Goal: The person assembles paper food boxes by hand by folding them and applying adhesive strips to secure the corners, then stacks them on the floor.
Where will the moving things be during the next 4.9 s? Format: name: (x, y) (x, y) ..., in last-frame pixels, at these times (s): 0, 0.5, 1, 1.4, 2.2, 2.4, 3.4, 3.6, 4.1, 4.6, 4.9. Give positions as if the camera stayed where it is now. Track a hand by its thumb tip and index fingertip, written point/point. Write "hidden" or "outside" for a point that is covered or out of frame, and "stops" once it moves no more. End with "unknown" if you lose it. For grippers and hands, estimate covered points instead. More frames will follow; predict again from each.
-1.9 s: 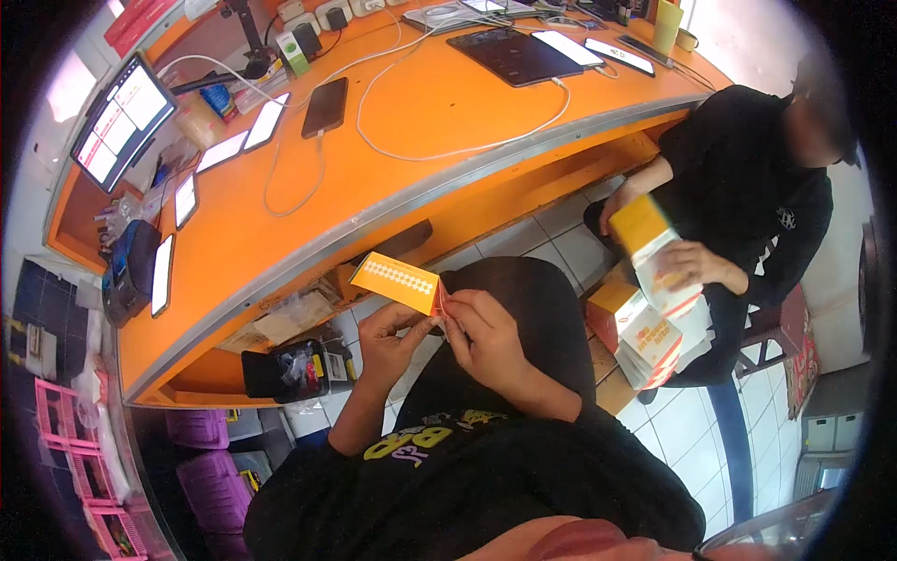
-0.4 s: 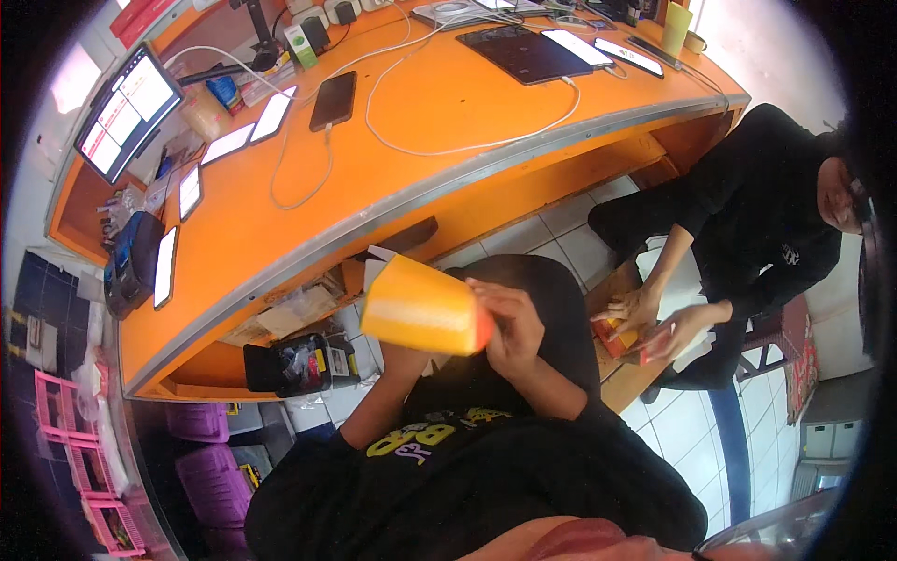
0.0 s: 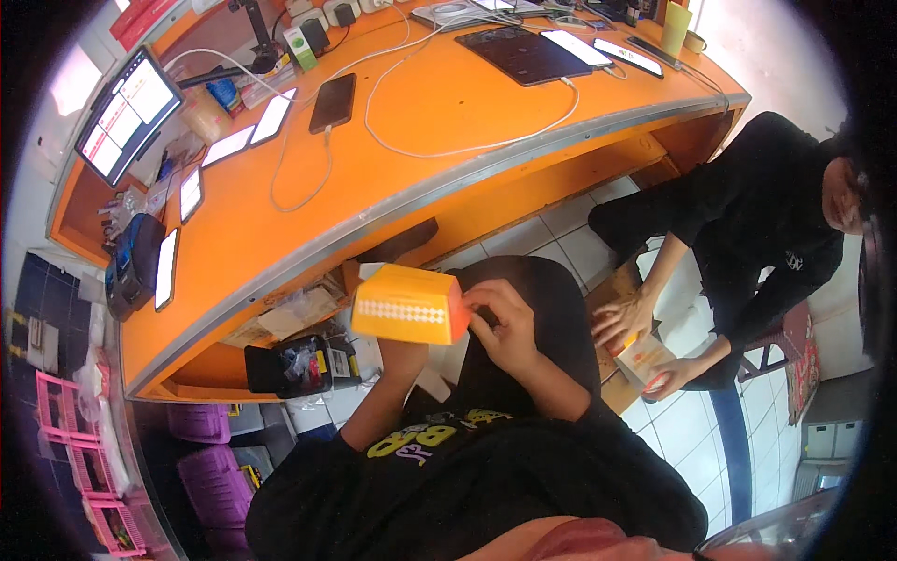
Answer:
printed paper food box: (413, 311) (413, 303) (402, 292) (428, 311) (419, 311) (412, 311) (395, 327) (415, 312) (431, 345) (417, 312) (420, 326)
left hand: (431, 311)/(414, 292) (453, 326)/(451, 306) (431, 312)/(423, 293) (459, 344)/(463, 334) (426, 299)/(428, 297) (427, 302)/(426, 300) (443, 315)/(437, 297) (439, 309)/(433, 298) (438, 314)/(446, 306) (469, 362)/(462, 345) (397, 305)/(402, 308)
right hand: (467, 314)/(471, 300) (465, 318)/(464, 307) (470, 327)/(451, 305) (474, 311)/(473, 307) (463, 319)/(456, 293) (467, 302)/(471, 292) (458, 322)/(455, 304) (454, 330)/(451, 298) (460, 316)/(474, 305) (438, 336)/(439, 312) (447, 332)/(443, 322)

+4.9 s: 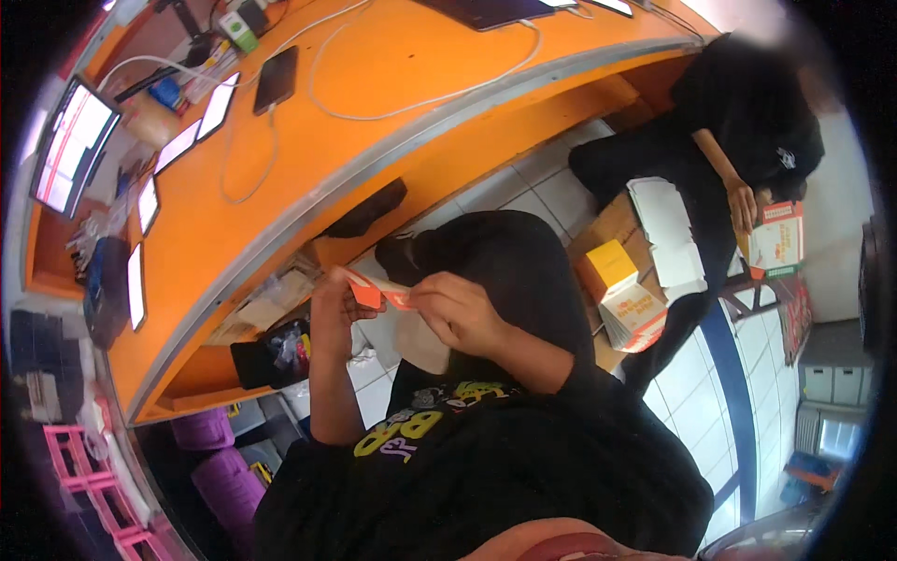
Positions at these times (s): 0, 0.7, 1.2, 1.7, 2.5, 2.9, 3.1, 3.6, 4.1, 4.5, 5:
printed paper food box: (392, 302) (402, 303) (405, 297) (416, 308) (409, 303) (411, 302) (409, 304) (411, 294) (412, 294) (394, 275) (402, 268)
left hand: (365, 282)/(372, 284) (415, 279)/(406, 276) (413, 279)/(402, 273) (418, 281)/(408, 281) (416, 273)/(405, 272) (418, 274)/(406, 276) (415, 274)/(404, 273) (423, 281)/(416, 273) (426, 288)/(425, 279) (415, 280)/(406, 268) (428, 277)/(430, 267)
right hand: (422, 304)/(416, 294) (438, 282)/(438, 272) (438, 280)/(435, 275) (441, 265)/(446, 266) (440, 262)/(437, 271) (442, 264)/(438, 270) (436, 274)/(437, 277) (436, 277)/(441, 273) (436, 275)/(444, 271) (415, 323)/(420, 266) (433, 278)/(443, 260)

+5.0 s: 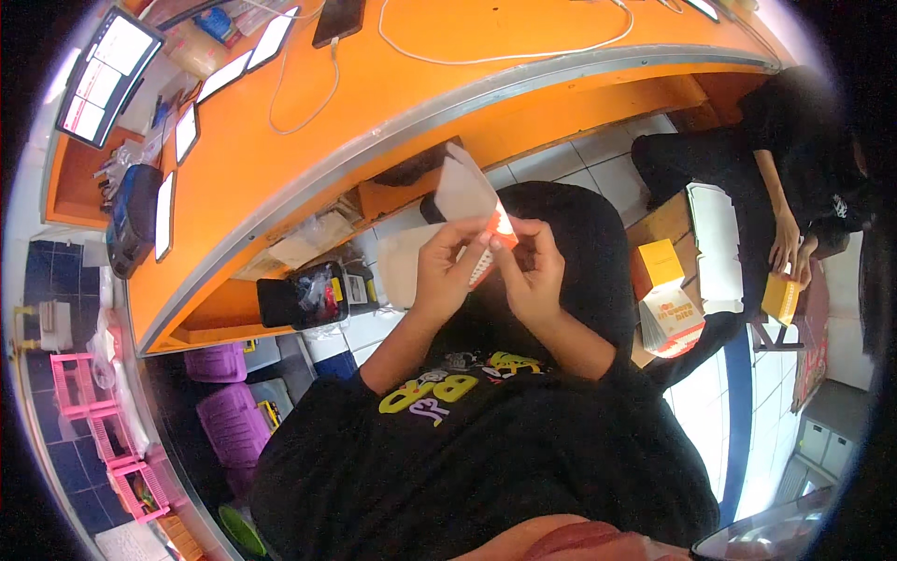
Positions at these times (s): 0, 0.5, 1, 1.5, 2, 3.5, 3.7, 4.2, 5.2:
printed paper food box: (460, 224) (492, 196) (481, 177) (500, 185) (508, 190) (500, 181) (470, 227) (469, 251) (472, 214)
left hand: (485, 240)/(488, 229) (495, 242)/(481, 219) (414, 219)/(391, 197) (466, 231)/(454, 221) (474, 256)/(483, 233) (479, 275)/(488, 251) (482, 250)/(425, 186) (469, 229)/(453, 210) (457, 242)/(461, 219)
right hand: (492, 242)/(504, 225) (507, 255)/(502, 228) (515, 229)/(520, 209) (494, 255)/(492, 240) (497, 256)/(498, 250) (487, 260)/(487, 238) (535, 229)/(530, 208) (500, 232)/(507, 217) (506, 236)/(508, 225)

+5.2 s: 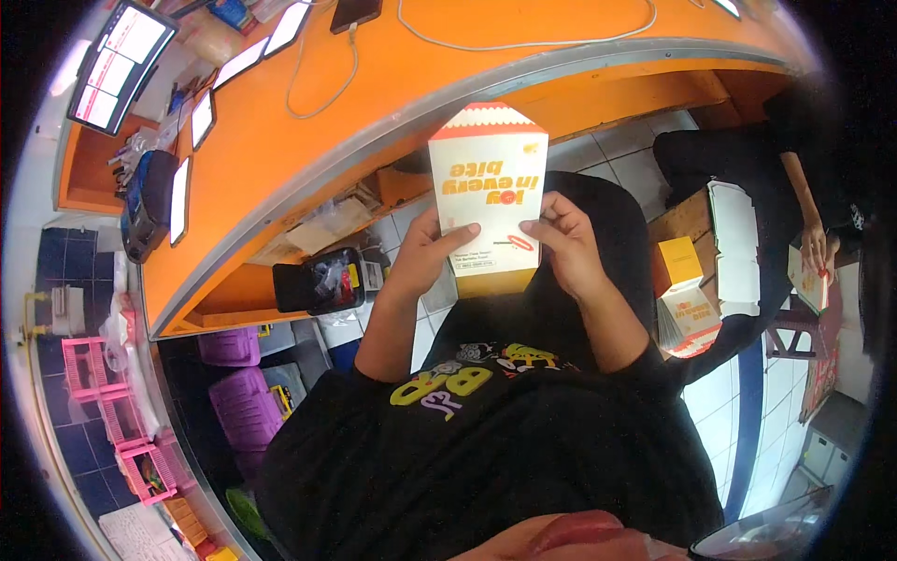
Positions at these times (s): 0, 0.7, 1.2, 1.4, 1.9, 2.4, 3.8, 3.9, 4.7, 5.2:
printed paper food box: (491, 203) (518, 206) (532, 240) (576, 287) (681, 229) (687, 274) (688, 283) stops
flat paper food box blank: (736, 247) (736, 247) (736, 247) (736, 247) (736, 247) (736, 247) (734, 239) (733, 237) (738, 197) (637, 201)
left hand: (474, 231)/(480, 208) (477, 224)/(484, 195) (475, 277)/(481, 227) (481, 299)/(501, 277) (503, 248)/(535, 260) (504, 242)/(537, 255) (507, 243)/(538, 255) (506, 242)/(538, 254) (538, 259)/(547, 258) (509, 260)/(518, 229)
right hand: (525, 226)/(527, 215) (544, 207)/(548, 193) (521, 272)/(535, 219) (503, 356)/(474, 287) (632, 270)/(670, 187) (663, 271)/(699, 248) (716, 286)/(731, 279) (709, 288)/(725, 281) (765, 274)/(764, 266) (542, 286)/(604, 213)

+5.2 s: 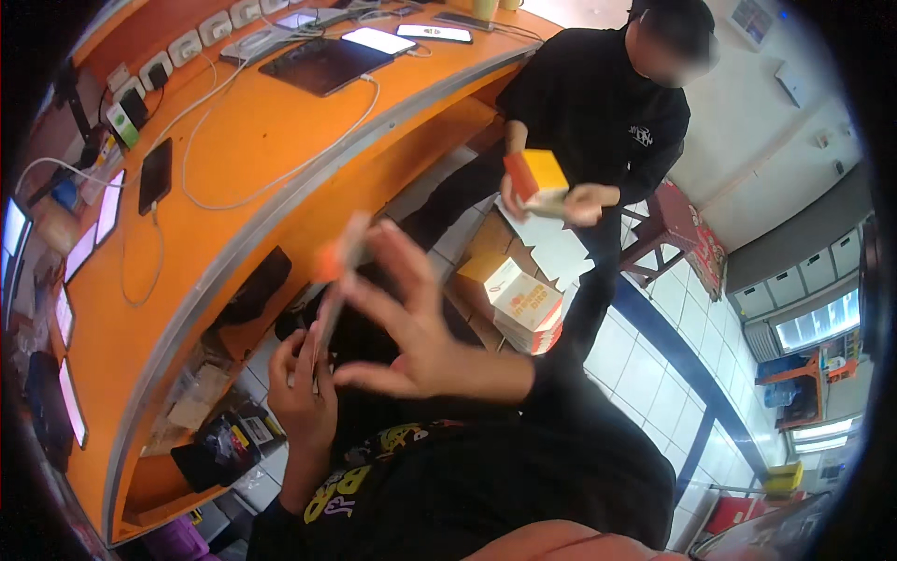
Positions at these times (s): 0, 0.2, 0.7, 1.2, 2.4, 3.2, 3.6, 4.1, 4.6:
flat paper food box blank: (334, 288) (263, 322) (234, 387) (243, 384) (329, 326) (329, 269) (322, 302) (312, 306) (308, 307)
left hand: (331, 364)/(322, 337) (343, 388)/(300, 344) (250, 393)/(237, 394) (266, 385)/(255, 393) (548, 392)/(528, 388) (479, 427)/(475, 418) (510, 459)/(497, 448) (566, 412)/(548, 400) (588, 383)/(571, 375)
right hand: (342, 373)/(347, 299) (286, 366)/(278, 295) (292, 389)/(282, 368) (306, 388)/(301, 370) (341, 242)/(348, 237) (393, 213)/(375, 203) (361, 223)/(351, 219) (352, 236)/(350, 229) (346, 239)/(339, 232)

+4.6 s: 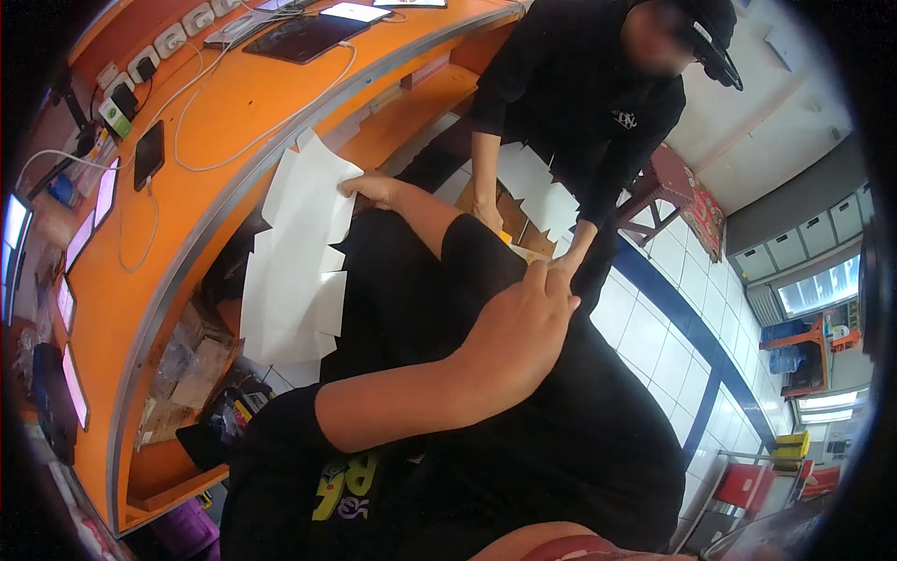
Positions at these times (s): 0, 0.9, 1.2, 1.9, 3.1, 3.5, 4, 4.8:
flat paper food box blank: (299, 254) (297, 258) (299, 257) (300, 254) (298, 257) (307, 264) (303, 285) (252, 273)
left hand: (576, 303)/(558, 297) (598, 354)/(574, 334) (665, 394)/(645, 388) (538, 318)/(508, 321) (510, 382)/(527, 356) (518, 408)/(534, 397) (547, 397)/(552, 390) (312, 329)/(298, 311)
right hand: (338, 194)/(332, 190) (337, 201)/(344, 194) (340, 198)/(348, 193) (346, 200)/(348, 197) (342, 203)/(334, 200) (339, 209)/(335, 206) (328, 221)/(330, 223) (315, 249)/(313, 240)

